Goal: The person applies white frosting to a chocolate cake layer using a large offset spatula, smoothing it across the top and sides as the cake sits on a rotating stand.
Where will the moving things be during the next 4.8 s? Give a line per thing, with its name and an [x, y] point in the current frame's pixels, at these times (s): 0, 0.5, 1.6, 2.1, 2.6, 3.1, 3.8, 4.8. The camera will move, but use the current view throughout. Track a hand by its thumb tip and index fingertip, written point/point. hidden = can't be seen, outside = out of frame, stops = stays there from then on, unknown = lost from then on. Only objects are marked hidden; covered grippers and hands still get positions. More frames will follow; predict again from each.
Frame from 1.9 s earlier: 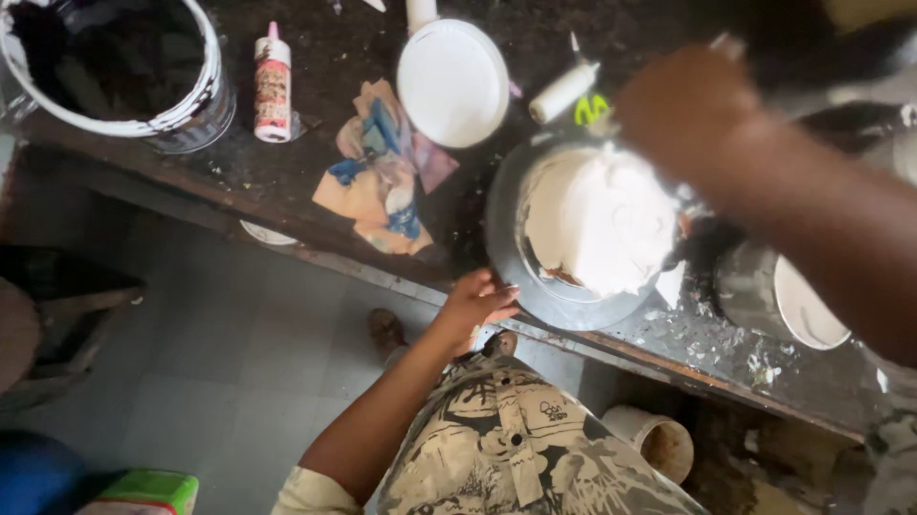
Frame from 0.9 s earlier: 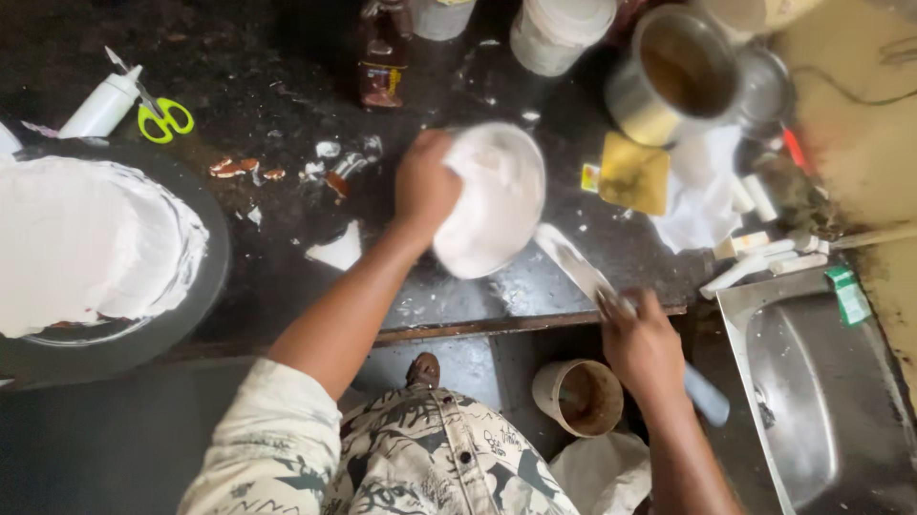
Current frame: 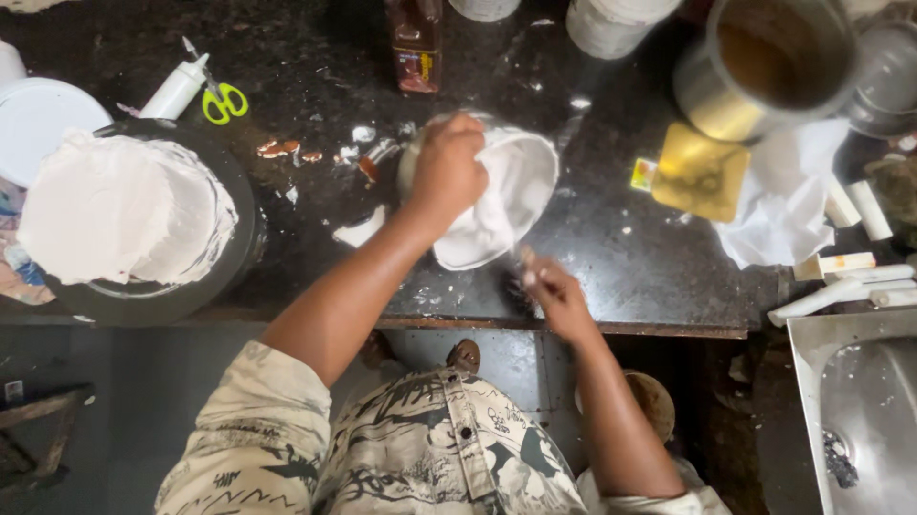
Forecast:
offset spatula with black handle: [519, 257] [509, 254] [486, 285] [446, 258] [188, 252] [82, 228] [32, 272] [133, 243]
metal pot of white frosting: [481, 192] [481, 186] [456, 181] [475, 209] stops
gray rotating cake stand: [143, 226] [143, 226] [143, 226] [143, 226] [186, 227] [155, 228] [159, 233] [183, 227]
white frosted chocolate cake: [126, 209] [126, 209] [126, 209] [126, 209] [126, 209] [126, 209] [115, 233] [139, 242]
left hand: [473, 160]/[482, 150] [495, 185]/[502, 177] [449, 154]/[451, 149] [409, 254]/[402, 229] [190, 308]/[202, 295] [203, 309]/[216, 294] [201, 300]/[225, 287] [214, 290]/[242, 270]
right hand: [518, 282]/[506, 280] [521, 269]/[513, 231] [491, 295]/[483, 265] [463, 270]/[444, 249] [223, 278]/[211, 258] [90, 230]/[101, 216] [14, 256]/[45, 246] [148, 241]/[141, 233]

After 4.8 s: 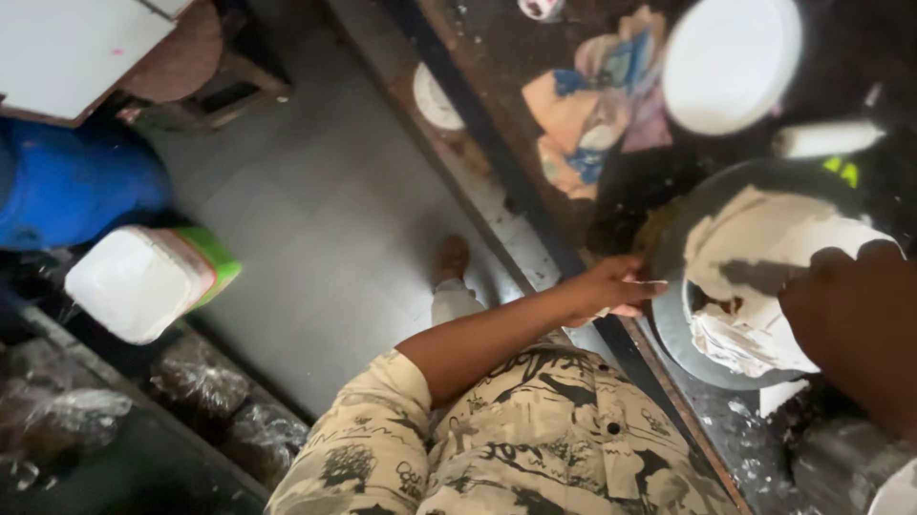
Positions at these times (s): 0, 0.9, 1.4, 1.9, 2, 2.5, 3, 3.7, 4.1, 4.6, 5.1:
offset spatula with black handle: [774, 278] [772, 232] outside outside outside [900, 467] [830, 465] [864, 468] [854, 344] [783, 246] [794, 220]
metal pot of white frosting: [860, 475] [860, 475] [860, 475] [860, 475] [860, 475] [874, 379] outside [902, 494] stops
gray rotating cake stand: [767, 275] [751, 260] [761, 252] [906, 259] [906, 259] [906, 259] [906, 259] [906, 259] [797, 305] [766, 257] [771, 245]
white frosted chocolate cake: [774, 279] [752, 262] [832, 232] [832, 232] [832, 232] [832, 232] [832, 232] [832, 232] [832, 232] [761, 252] [768, 244]
left hand: [658, 287]/[648, 268] [652, 286]/[648, 257] [646, 273]/[638, 247] [811, 428]/[805, 405] [842, 396]/[810, 345] [839, 318]/[833, 312] [916, 385]/outside [627, 335]/[629, 304] [627, 292]/[621, 262] [626, 281]/[626, 248] [636, 281]/[635, 255]
right hand: [823, 317]/[810, 296] [801, 307]/[792, 292] [810, 309]/[801, 292] outside outside [913, 493]/[900, 482] [833, 476]/[818, 456] [865, 506]/[858, 469] [857, 393]/[866, 375] [865, 316]/[833, 286] [841, 307]/[822, 293]

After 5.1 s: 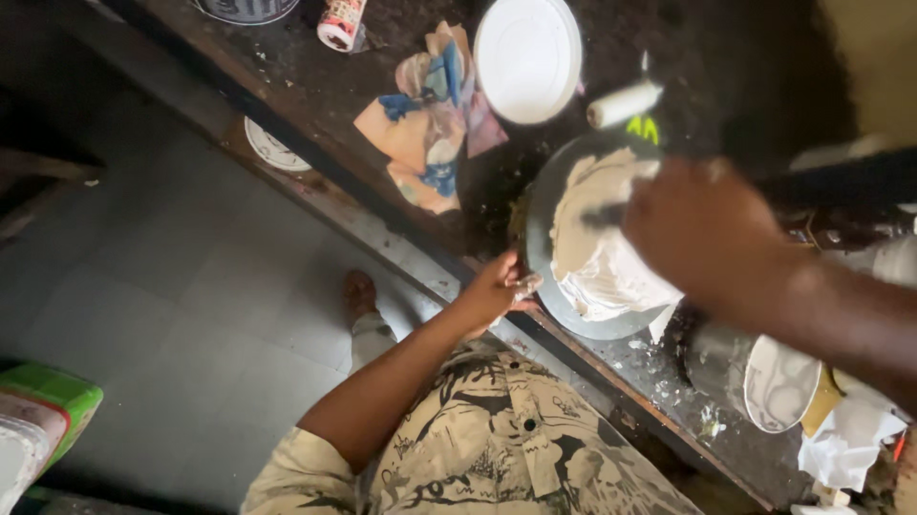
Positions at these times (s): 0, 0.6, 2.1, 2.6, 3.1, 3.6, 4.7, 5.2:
offset spatula with black handle: [619, 216] [734, 230] [754, 232] [755, 220] [754, 222] [751, 202] [737, 180] [740, 215]
gray rotating cake stand: [613, 236] [623, 225] [632, 228] [630, 223] stops
white frosted chocolate cake: [616, 233] [626, 225] stops
left hand: [534, 282]/[531, 258] [533, 265]/[533, 257] [530, 279]/[536, 267] [518, 273]/[527, 263] [525, 275]/[532, 263] [524, 268]/[520, 264] [498, 255]/[503, 223] [518, 259]/[526, 252]
right hand: [665, 278]/[652, 269] [665, 265]/[656, 259] [685, 268]/[655, 255] [681, 265]/[645, 246] [669, 247]/[627, 223] [674, 237]/[639, 215] [678, 250]/[651, 241] [668, 254]/[641, 237]

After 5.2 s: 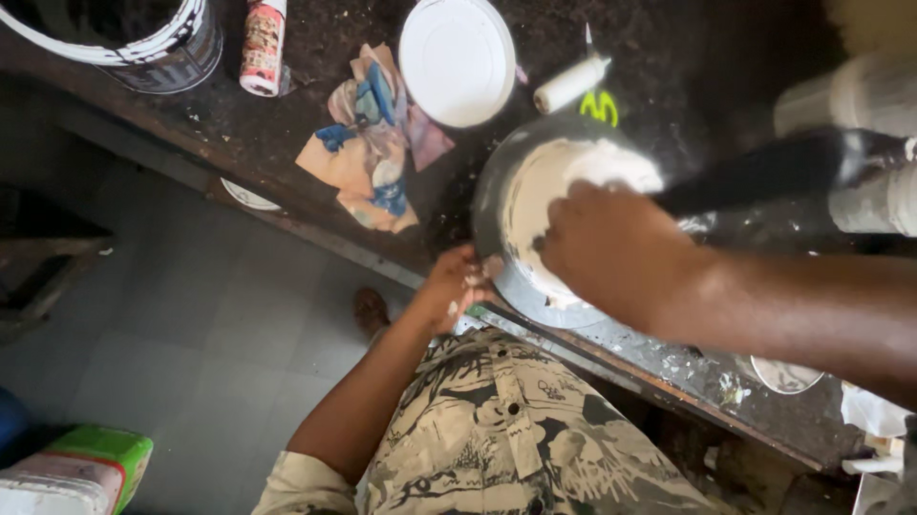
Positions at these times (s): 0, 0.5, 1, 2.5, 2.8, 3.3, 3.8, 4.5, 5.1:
offset spatula with black handle: [676, 200] [678, 196] [683, 196] [668, 194] [667, 196] [661, 200] [684, 151] [677, 214] [675, 196]
left hand: [489, 266]/[497, 255] [495, 275]/[502, 263] [491, 290]/[498, 283] [475, 246]/[471, 222] [474, 230]/[485, 215] [468, 250]/[471, 225] [492, 273]/[494, 253] [491, 273]/[496, 260] [481, 247]/[480, 243]
right hand: [611, 254]/[584, 239] [623, 258]/[587, 240] [622, 252]/[585, 237] [607, 276]/[599, 269] [610, 272]/[599, 267] [605, 282]/[593, 273] [607, 212]/[581, 192] [611, 251]/[583, 230] [601, 250]/[575, 233]

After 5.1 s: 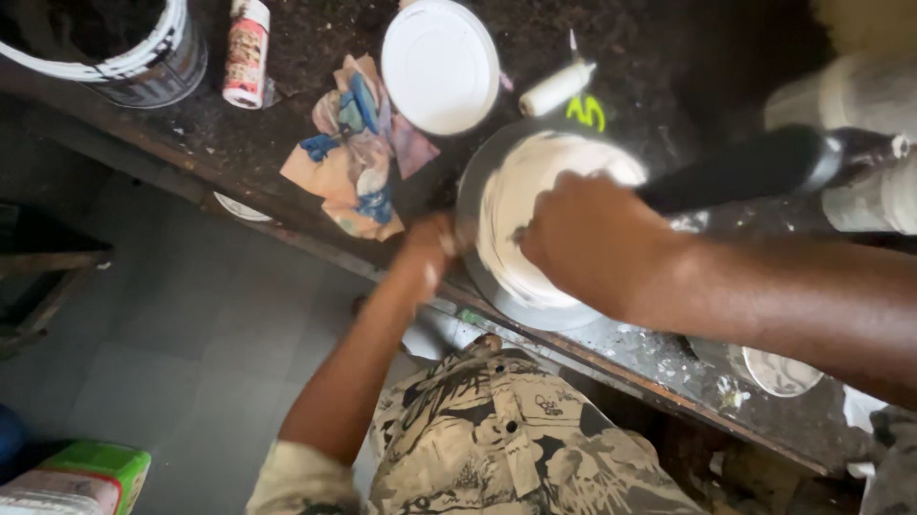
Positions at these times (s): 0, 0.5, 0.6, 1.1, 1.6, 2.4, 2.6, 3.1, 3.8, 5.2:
offset spatula with black handle: [659, 196] [664, 198] [669, 201] [675, 206] [858, 315] [648, 323] [637, 243] [610, 263] [703, 339] [710, 253]
gray rotating cake stand: [553, 225] [549, 222] [553, 224] [560, 214] [534, 224] [495, 170] [489, 183] [504, 181] [496, 169] [557, 187]
white frosted chocolate cake: [559, 215] [554, 212] [561, 217] [574, 204] [546, 218] [501, 159] [497, 176] [511, 170] [501, 150] [579, 179]
left hand: [472, 249]/[471, 244] [470, 244]/[491, 252] [459, 222]/[484, 228] [424, 205]/[476, 211] [444, 214]/[443, 205] [435, 91]/[425, 89] [450, 94]/[435, 88] [440, 266]/[439, 260] [411, 200]/[410, 196] [466, 155]/[462, 126]
right hand: [587, 252]/[561, 235] [599, 270]/[574, 254] [603, 276]/[585, 263] [620, 278]/[599, 269] [830, 364]/[855, 347] [644, 346]/[665, 315] [632, 250]/[650, 216] [601, 262]/[613, 229] [693, 371]/[693, 345] [695, 286]/[714, 256]

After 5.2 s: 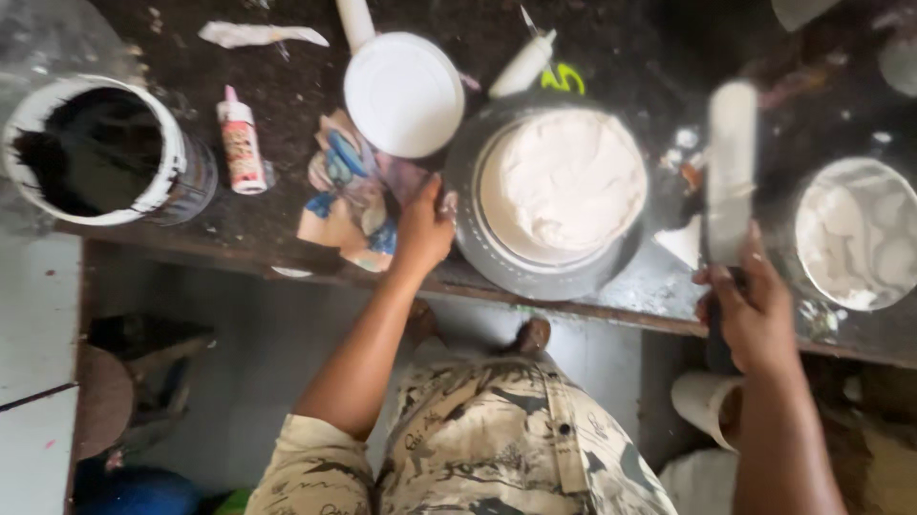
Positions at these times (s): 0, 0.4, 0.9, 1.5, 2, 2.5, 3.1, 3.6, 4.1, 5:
offset spatula with black handle: [726, 229] [704, 247] [642, 263] [615, 305] [643, 262] [585, 277] [594, 268] [601, 266] [598, 272] [640, 254]
gray rotating cake stand: [545, 200] [520, 212] [495, 213] [523, 214] [519, 215] [511, 211] [517, 218] [507, 213] [508, 214] [516, 218]
white frosted chocolate cake: [565, 186] [539, 201] [508, 200] [538, 201] [537, 201] [529, 196] [533, 203] [518, 200] [523, 200] [531, 203]
left hand: [446, 195]/[438, 170] [433, 210]/[431, 184] [391, 224]/[392, 216] [425, 251]/[417, 242] [449, 284]/[448, 277] [455, 307]/[463, 300] [474, 109]/[463, 112] [426, 284]/[421, 275] [425, 273]/[425, 294] [397, 252]/[401, 223]
right hand: [716, 270]/[734, 231] [700, 283]/[700, 243] [653, 307]/[662, 277] [630, 325]/[630, 316] [633, 312]/[629, 295] [613, 310]/[613, 290] [615, 306]/[613, 288] [624, 308]/[626, 298] [622, 309]/[621, 293] [638, 302]/[633, 286]

